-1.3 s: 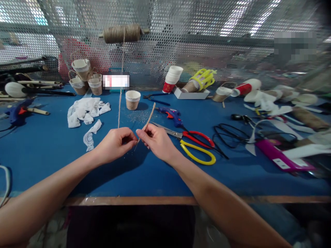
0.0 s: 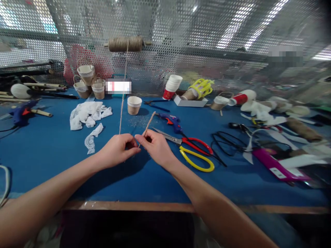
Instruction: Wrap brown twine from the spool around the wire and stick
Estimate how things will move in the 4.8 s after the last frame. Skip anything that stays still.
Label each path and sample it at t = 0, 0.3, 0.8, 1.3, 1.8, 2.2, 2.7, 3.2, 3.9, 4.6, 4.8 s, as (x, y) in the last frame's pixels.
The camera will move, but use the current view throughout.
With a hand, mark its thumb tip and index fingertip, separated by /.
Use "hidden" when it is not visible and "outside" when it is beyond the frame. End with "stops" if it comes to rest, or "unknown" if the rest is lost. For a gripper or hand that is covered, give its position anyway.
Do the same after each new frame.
right hand: (136, 136)/(142, 143) (136, 139)/(140, 142) (138, 135)/(142, 140) (141, 131)/(139, 139) (138, 132)/(138, 142) (139, 133)/(143, 138) (139, 133)/(144, 140) (136, 139)/(140, 142) stops

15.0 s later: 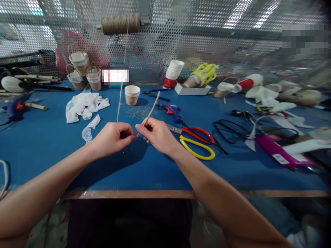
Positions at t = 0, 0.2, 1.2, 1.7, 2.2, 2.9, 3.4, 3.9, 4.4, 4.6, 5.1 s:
thin twine-wrapped stick: (149, 115) (149, 115) (149, 114) (148, 112) (149, 114) (141, 110) (130, 110) (123, 107) (119, 110) (116, 107) (114, 107)
brown twine strand: (121, 91) (122, 91) (124, 91) (124, 91) (121, 92) (123, 91) (125, 86) (126, 85) (125, 84) (124, 85) (122, 82)
left hand: (133, 137)/(133, 141) (134, 137)/(133, 141) (137, 138)/(133, 142) (139, 137)/(132, 142) (135, 137)/(131, 141) (138, 132)/(132, 138) (135, 126)/(132, 127) (133, 123)/(129, 132) (134, 126)/(126, 134) (132, 123)/(126, 131) (131, 122)/(125, 130)
right hand: (136, 124)/(141, 131) (135, 124)/(142, 131) (133, 127)/(142, 133) (133, 127)/(137, 132) (133, 127)/(140, 134) (133, 127)/(138, 132) (134, 128)/(136, 132) (133, 132)/(136, 136) (133, 134)/(135, 137) (134, 128)/(138, 133) (131, 125)/(133, 130)

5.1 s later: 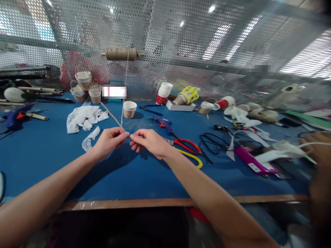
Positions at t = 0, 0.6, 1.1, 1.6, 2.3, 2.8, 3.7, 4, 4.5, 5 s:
blue hot glue gun: (165, 123) (165, 123) (165, 123) (165, 123) (168, 110) (160, 131) (158, 136) stops
left hand: (130, 133)/(124, 141) (130, 134)/(126, 142) (130, 133)/(125, 139) (130, 134)/(125, 140) (127, 132)/(123, 137) (125, 129)/(121, 134) stops
right hand: (130, 136)/(132, 141) (129, 138)/(130, 137) (130, 139)/(129, 139) (165, 110)/(161, 113) (168, 123)/(167, 121) (152, 141)/(153, 141) (148, 144)/(152, 146) (148, 144)/(153, 147) (149, 144)/(154, 147) (150, 145)/(152, 145)

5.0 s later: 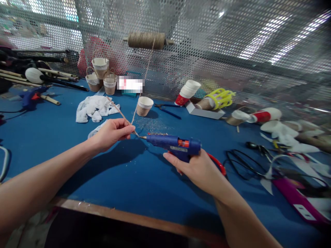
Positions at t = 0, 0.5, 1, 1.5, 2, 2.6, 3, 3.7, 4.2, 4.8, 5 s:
thin twine-wrapped stick: (124, 116) (124, 117) (120, 115) (122, 116) (134, 125) (164, 132) (162, 140) (169, 138) (172, 136) (174, 134) (174, 134)
blue hot glue gun: (177, 145) (177, 143) (178, 134) (186, 126) (187, 129) (188, 135) stops
brown twine strand: (139, 95) (140, 94) (141, 91) (141, 91) (143, 92) (146, 97) (142, 100) (139, 101) (142, 102) stops
left hand: (135, 128)/(130, 132) (136, 128)/(130, 132) (134, 125)/(129, 129) (135, 127)/(130, 132) (145, 146)/(138, 151) (153, 151)/(146, 155) (149, 156)/(149, 154) (146, 156)/(145, 160) (146, 158)/(146, 162) stops
right hand: (164, 154)/(166, 154) (166, 153)/(169, 158) (172, 141)/(173, 144) (182, 128)/(188, 137) (159, 131)/(154, 132) (155, 139)/(157, 140) (153, 147)/(157, 142) (157, 143)/(160, 146) stops

